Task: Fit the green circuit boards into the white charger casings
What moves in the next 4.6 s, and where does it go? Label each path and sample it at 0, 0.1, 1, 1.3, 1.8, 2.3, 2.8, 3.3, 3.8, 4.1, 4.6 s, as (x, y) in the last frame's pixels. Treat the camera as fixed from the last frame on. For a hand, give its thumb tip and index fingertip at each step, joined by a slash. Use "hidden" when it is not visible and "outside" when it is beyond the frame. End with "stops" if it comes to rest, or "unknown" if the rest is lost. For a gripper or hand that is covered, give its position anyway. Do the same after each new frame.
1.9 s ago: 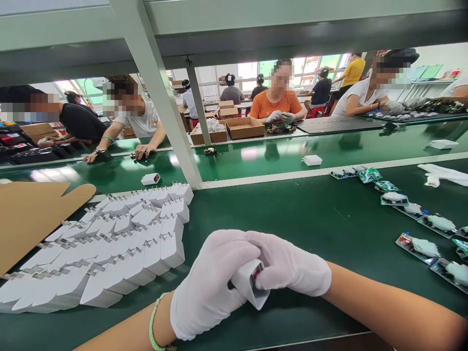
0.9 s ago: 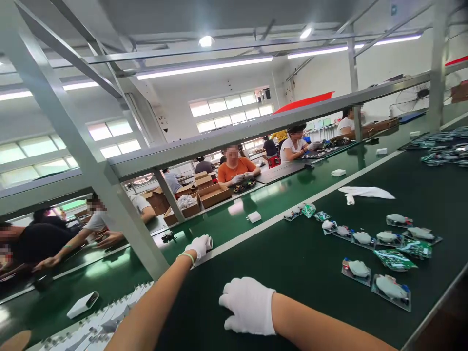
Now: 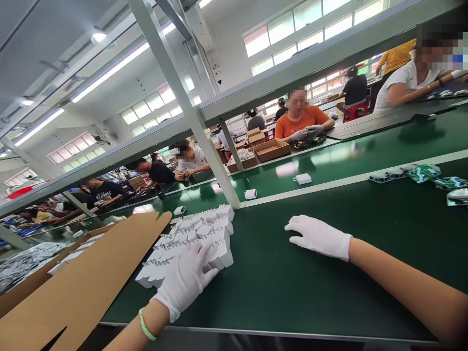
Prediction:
white charger casing: hidden hidden (209, 264) (210, 265) (280, 272) (293, 225) (283, 222) (271, 225) (263, 231) (270, 238) (272, 239)
green circuit board: (458, 197) (458, 197) (458, 197) (458, 197) (458, 197) outside (381, 190) (305, 219) (297, 220) (296, 229) (290, 234)
left hand: (212, 266)/(212, 245) (212, 268)/(212, 248) (211, 270)/(209, 256) (215, 273)/(210, 263) (282, 280)/(272, 265) (299, 229)/(288, 222) (289, 225)/(280, 218) (268, 224)/(266, 217) (261, 233)/(267, 222) (273, 252)/(275, 232) (279, 249)/(276, 228)
right hand: (292, 237)/(286, 232) (292, 237)/(286, 232) (292, 236)/(286, 230) (292, 236)/(287, 230) (293, 229)/(289, 224) (430, 191)/(450, 187) (369, 192)/(375, 190) (303, 223)/(305, 221) (299, 236)/(287, 215) (297, 247)/(284, 222) (299, 245)/(281, 229)

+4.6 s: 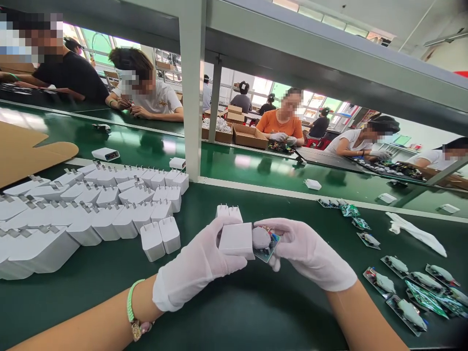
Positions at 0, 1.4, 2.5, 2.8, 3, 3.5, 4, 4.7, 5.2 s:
white charger casing: (237, 241) (225, 241) (239, 269) (237, 272) (231, 266) (229, 168) (212, 164) (184, 163) (184, 163)
white charger casing: (235, 214) (235, 214) (235, 214) (235, 214) (235, 214) (235, 214) (235, 218) (235, 225) (259, 276)
green circuit board: (264, 242) (269, 241) (274, 267) (272, 272) (263, 270) (278, 167) hidden hidden hidden
green circuit board: (380, 282) (380, 282) (380, 282) (380, 282) (380, 282) (380, 282) (380, 282) (380, 282) (353, 255)
left hand: (246, 259)/(244, 227) (234, 267)/(243, 223) (254, 278)/(256, 243) (251, 271)/(254, 251) (242, 261)/(253, 254) (250, 179)/(251, 158) (228, 165)/(231, 167) (232, 222)/(234, 215) (249, 281)/(259, 247)
right hand: (271, 259)/(253, 231) (270, 264)/(268, 227) (271, 262)/(235, 225) (258, 276)/(230, 232) (248, 271)/(231, 233) (243, 236)/(243, 207) (245, 228)/(248, 212) (282, 225)/(285, 217) (341, 255)/(345, 250)

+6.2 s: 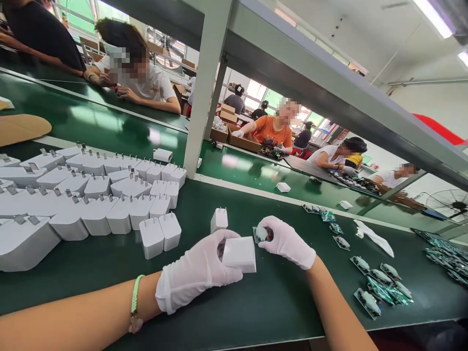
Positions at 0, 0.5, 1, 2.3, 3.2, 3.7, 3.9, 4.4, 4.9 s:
white charger casing: (239, 253) (233, 250) (233, 258) (224, 254) (220, 239) (213, 251) (212, 255) (215, 266) (221, 274)
green circuit board: (261, 234) (268, 246) (255, 254) hidden (255, 237) (256, 248) (254, 254) (245, 259) (251, 266)
left hand: (237, 277)/(240, 245) (237, 268)/(243, 240) (239, 274)/(244, 241) (240, 254)/(239, 234) (229, 246)/(233, 219) (235, 242)/(246, 241) (235, 257)/(247, 241) (242, 274)/(247, 243) (241, 267)/(250, 247)
right hand: (264, 245)/(259, 233) (261, 268)/(260, 235) (253, 291)/(258, 220) (248, 245)/(249, 247) (249, 257)/(243, 221) (253, 266)/(253, 239) (251, 269)/(252, 244) (259, 280)/(252, 216) (254, 256)/(236, 220)

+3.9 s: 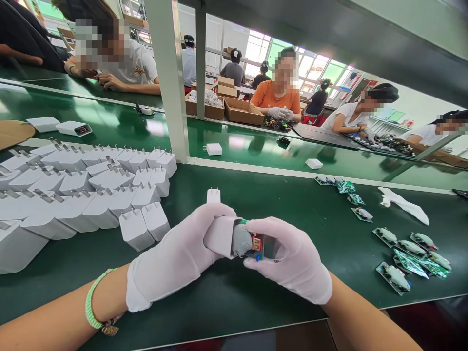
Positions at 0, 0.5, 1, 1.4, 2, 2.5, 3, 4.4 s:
white charger casing: (222, 236) (229, 245) (232, 256) (237, 265) (240, 191) (229, 146) (72, 121) (72, 121)
white charger casing: (214, 197) (214, 197) (214, 197) (214, 197) (214, 197) (217, 203) (220, 210) (207, 233)
green circuit board: (248, 241) (238, 247) (243, 256) (242, 263) (249, 193) hidden hidden hidden
left hand: (225, 247)/(236, 229) (237, 263)/(239, 229) (235, 255)/(243, 233) (234, 257)/(247, 238) (245, 193)/(250, 189) (240, 152)/(238, 147) (212, 224)/(220, 206) (225, 238)/(218, 201)
right hand: (247, 257)/(244, 230) (250, 274)/(247, 197) (243, 246)/(229, 204) (249, 261)/(233, 201) (247, 220)/(248, 181) (249, 205)/(253, 189) (255, 203)/(255, 190) (229, 225)/(232, 218)

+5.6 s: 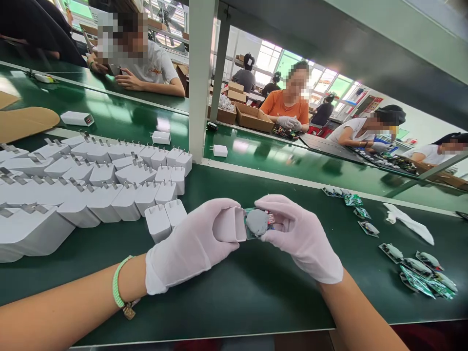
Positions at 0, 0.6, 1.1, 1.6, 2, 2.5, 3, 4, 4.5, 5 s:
white charger casing: (230, 225) (229, 235) (236, 250) (235, 251) (225, 253) (239, 152) (239, 152) (210, 145) stops
white charger casing: (157, 222) (157, 222) (157, 222) (157, 222) (157, 222) (157, 222) (184, 230) (233, 245) (235, 243) (235, 236)
white charger casing: (176, 213) (176, 213) (176, 213) (176, 213) (176, 213) (176, 213) (199, 221) (243, 237) (245, 237) (243, 229)
green circuit board: (259, 223) (259, 233) (251, 249) (249, 252) (239, 253) (263, 153) hidden hidden hidden hidden
green circuit board: (392, 253) (392, 253) (392, 253) (392, 253) (392, 253) (392, 253) (392, 253) (392, 253) (340, 228) (295, 206)
left hand: (233, 235)/(238, 212) (238, 244)/(242, 219) (238, 255)/(248, 228) (242, 260)/(249, 228) (237, 250)/(256, 232) (255, 165)/(257, 152) (256, 161)/(255, 157) (223, 244)/(246, 226) (236, 249)/(239, 231) (232, 245)/(238, 229)
right hand: (258, 234)/(256, 210) (261, 252)/(262, 218) (238, 310)/(258, 214) (251, 239)/(232, 245) (237, 245)/(225, 228) (246, 213)/(247, 188) (250, 211)/(250, 192) (266, 197)/(263, 183) (352, 213)/(361, 213) (292, 211)/(293, 200)

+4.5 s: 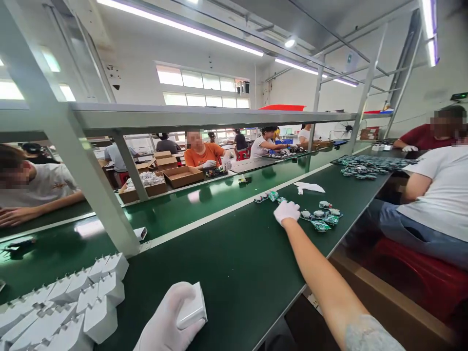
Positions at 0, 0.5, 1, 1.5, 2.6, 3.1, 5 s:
white charger casing: (190, 309) (185, 303) (185, 296) (179, 293) (177, 303) (172, 314) hidden
white charger casing: (199, 295) (193, 290) (196, 296) (194, 307) hidden hidden hidden
green circuit board: (274, 223) (241, 231) (226, 250) (221, 257) (198, 289) (188, 305) hidden
left hand: (197, 314)/(192, 294) (191, 313)/(190, 293) (196, 310)/(188, 277) (187, 304)/(179, 279) (199, 311)/(185, 283) (192, 319)/(179, 289) (175, 219)/(177, 218)
right hand: (275, 208)/(279, 204) (241, 236)/(239, 226) (227, 261)/(226, 249) (221, 260)/(218, 251) (200, 313)/(189, 275) (183, 296)/(181, 261) (209, 237)/(209, 224)

